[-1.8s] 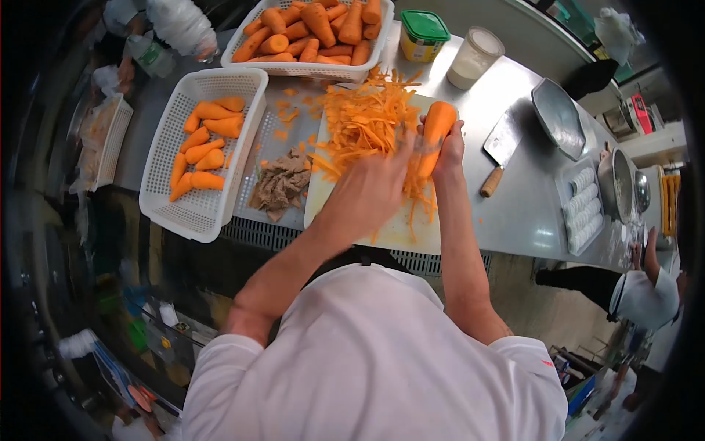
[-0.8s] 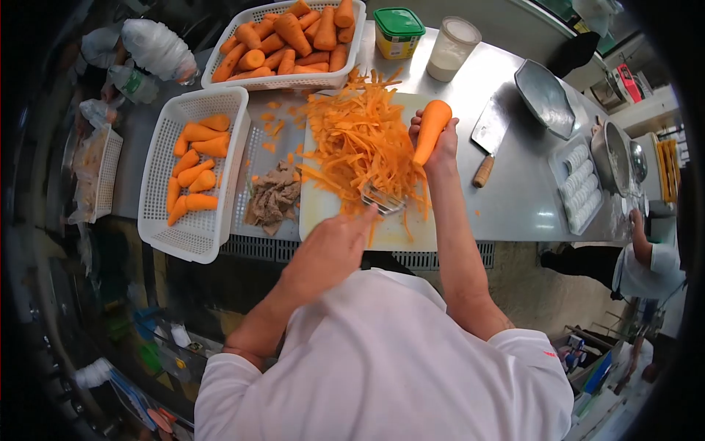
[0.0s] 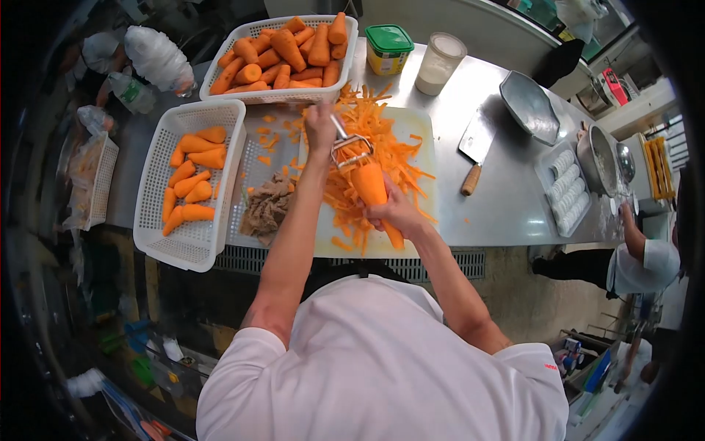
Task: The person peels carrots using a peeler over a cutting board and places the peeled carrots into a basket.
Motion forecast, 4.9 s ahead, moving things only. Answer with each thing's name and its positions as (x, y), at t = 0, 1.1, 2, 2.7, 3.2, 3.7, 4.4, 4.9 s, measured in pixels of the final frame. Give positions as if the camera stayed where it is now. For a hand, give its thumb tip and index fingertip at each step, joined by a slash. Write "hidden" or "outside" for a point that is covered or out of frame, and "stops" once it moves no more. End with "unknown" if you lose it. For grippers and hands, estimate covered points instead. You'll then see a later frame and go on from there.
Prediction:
metal Y-shaped peeler: (346, 142) (361, 152) (354, 147) (329, 134) (339, 133) (363, 154) (363, 160) (350, 151)
tapered carrot: (373, 194) (376, 187) (376, 187) (392, 189) (382, 188) stops
left hand: (326, 97)/(331, 107) (343, 106)/(343, 117) (336, 105)/(336, 116) (309, 105)/(315, 114) (331, 101)/(327, 107) (351, 115)/(343, 120) (343, 114)/(340, 121) (335, 118)/(329, 123)
right hand: (368, 215)/(363, 180) (380, 203)/(386, 182) (378, 209)/(382, 171) (395, 210)/(400, 173) (378, 210)/(387, 171) (380, 204)/(391, 167) (378, 209)/(384, 171) (389, 208)/(393, 174)

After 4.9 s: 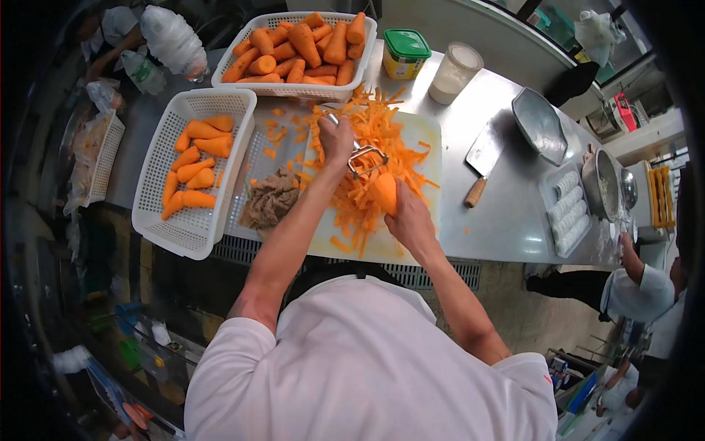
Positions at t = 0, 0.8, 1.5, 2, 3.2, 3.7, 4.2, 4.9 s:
metal Y-shaped peeler: (358, 152) (346, 149) (352, 150) (358, 148) (365, 159) (293, 176) (293, 197) (289, 206)
tapered carrot: (384, 192) (383, 201) (398, 186) (396, 195) (393, 200) (356, 185) (217, 160) (217, 160)
left hand: (346, 117)/(340, 122) (333, 114)/(329, 121) (335, 112)/(333, 120) (343, 117)/(339, 123) (353, 121)/(349, 127) (274, 145)/(272, 153) (268, 198)/(270, 197) (292, 215)/(286, 201)
right hand: (392, 214)/(399, 180) (379, 210)/(377, 187) (385, 203)/(388, 187) (392, 220)/(387, 196) (382, 215)/(380, 200) (345, 210)/(336, 192) (247, 117)/(246, 114) (343, 42)/(353, 32)

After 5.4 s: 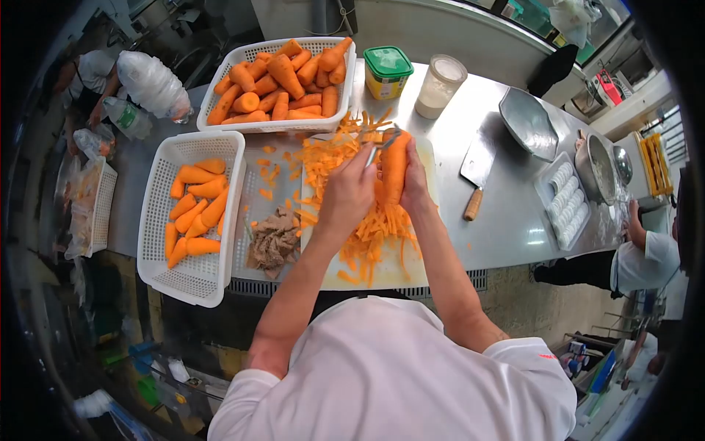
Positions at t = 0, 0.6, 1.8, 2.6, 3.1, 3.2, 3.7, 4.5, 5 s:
metal Y-shaped peeler: (377, 149) (367, 195) (388, 217) (396, 188) (394, 216) (393, 244) (389, 225) (387, 226) (388, 236)
long thick carrot: (394, 168) (410, 161) (415, 172) (411, 178) (415, 180) stops
left hand: (372, 165)/(371, 143) (371, 214)/(371, 189) (384, 234)/(383, 213) (390, 205)/(393, 187) (393, 236)/(394, 216) (384, 262)/(388, 245) (384, 238)/(385, 222) (382, 242)/(384, 225) (385, 246)/(387, 228)
right hand: (415, 136)/(387, 140) (435, 139)/(408, 137) (439, 156)/(410, 150) (435, 159)/(406, 152) (435, 160)/(405, 158) (441, 162)/(414, 157) (437, 163)/(410, 157) (439, 158)/(409, 152) (438, 165)/(413, 157)

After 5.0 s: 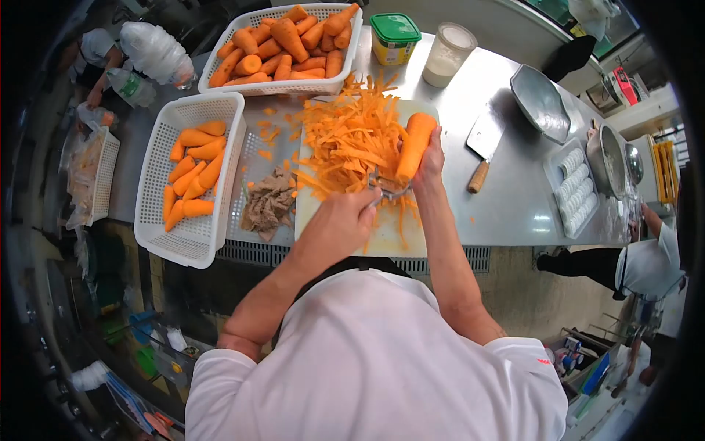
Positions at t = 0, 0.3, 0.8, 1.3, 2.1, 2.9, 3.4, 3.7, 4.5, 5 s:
metal Y-shaped peeler: (382, 193) (387, 147) (385, 157) (381, 163) (384, 118) (384, 174) (366, 207) (305, 162) (354, 142) (367, 166)
long thick carrot: (415, 146) (410, 138) (410, 137) (411, 136) (404, 147) (414, 136) (429, 128) (414, 160) (378, 185) (372, 192)
left hand: (377, 203)/(382, 185) (383, 165)/(385, 147) (386, 178)/(387, 162) (383, 195)/(383, 173) (383, 141)/(384, 125) (380, 200)/(382, 179) (355, 229)/(360, 203) (282, 158)/(279, 145) (346, 98)/(347, 110) (357, 110)/(355, 122)
right hand: (442, 129)/(416, 119) (438, 122)/(407, 113) (438, 116)/(405, 110) (439, 117)/(407, 111) (432, 116)/(399, 112) (438, 124)/(410, 114) (449, 116)/(419, 107) (427, 149)/(402, 146) (375, 217)/(371, 184) (370, 218)/(377, 182)

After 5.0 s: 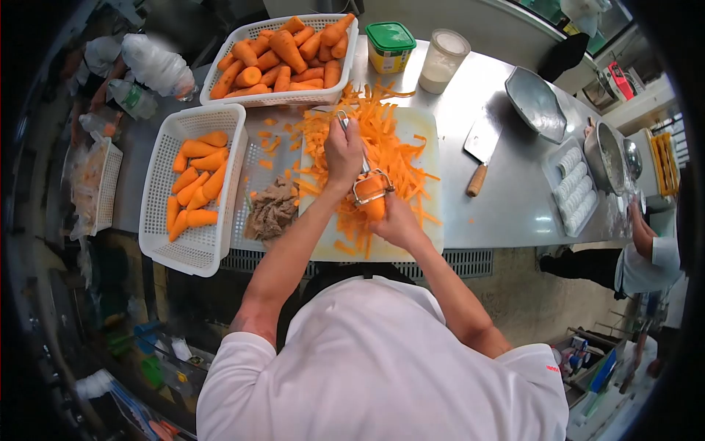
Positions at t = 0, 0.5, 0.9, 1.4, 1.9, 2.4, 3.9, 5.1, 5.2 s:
metal Y-shaped peeler: (367, 173) (321, 144) (335, 146) (359, 163) (332, 146) (369, 169) (330, 146) (308, 208) (308, 211)
long thick carrot: (372, 198) (388, 203) (379, 207) (379, 197) (389, 206) (385, 202) (399, 207) (225, 172) (182, 183)
left hand: (355, 119)/(354, 131) (296, 106)/(302, 118) (308, 112)/(316, 122) (339, 118)/(344, 132) (310, 117)/(317, 128) (344, 120)/(344, 132) (317, 116)/(307, 118) (287, 193)/(287, 191) (285, 202)/(284, 203)
right hand: (371, 224)/(377, 188) (380, 229)/(385, 194) (373, 230)/(378, 187) (380, 224)/(388, 185) (400, 232)/(399, 194) (396, 227)/(394, 189) (388, 216)/(390, 188) (236, 159)/(232, 146) (260, 123)/(254, 110)

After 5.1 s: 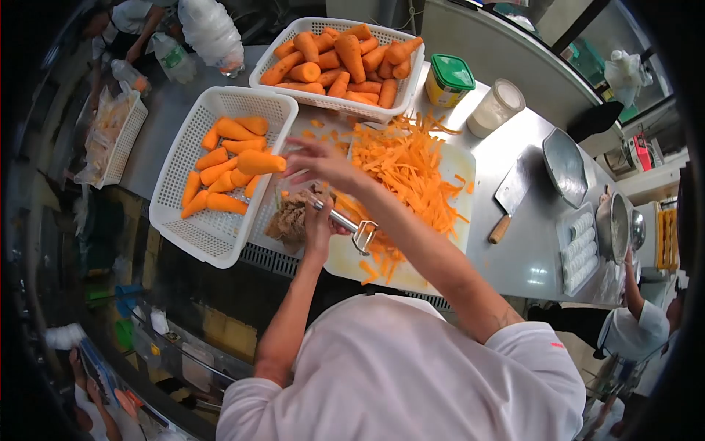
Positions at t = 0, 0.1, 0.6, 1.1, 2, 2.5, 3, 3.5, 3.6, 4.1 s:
metal Y-shaped peeler: (347, 224) (346, 227) (339, 242) (357, 236) (448, 174) (446, 192) (427, 234) (434, 214) (441, 178) (440, 207)
long thick carrot: (260, 163) (212, 162) stops
short stubby carrot: hidden hidden hidden hidden (455, 172) (457, 183) (458, 184) (456, 184) (448, 190) (463, 184)
left hand: (329, 204)/(328, 202) (325, 212)/(323, 213) (332, 251)/(325, 238) (355, 248)/(351, 233) (441, 194)/(441, 172) (437, 214)/(439, 193) (421, 239)/(423, 220) (424, 230)/(425, 213) (435, 194)/(435, 177) (429, 230)/(430, 213)
right hand: (291, 159)/(285, 142) (320, 127)/(315, 111) (353, 101)/(352, 94) (358, 102)/(370, 98) (483, 156)/(459, 146) (484, 167)/(459, 160) (485, 175)/(461, 163) (483, 175)/(460, 166) (478, 172)/(454, 161) (492, 173)/(465, 162)

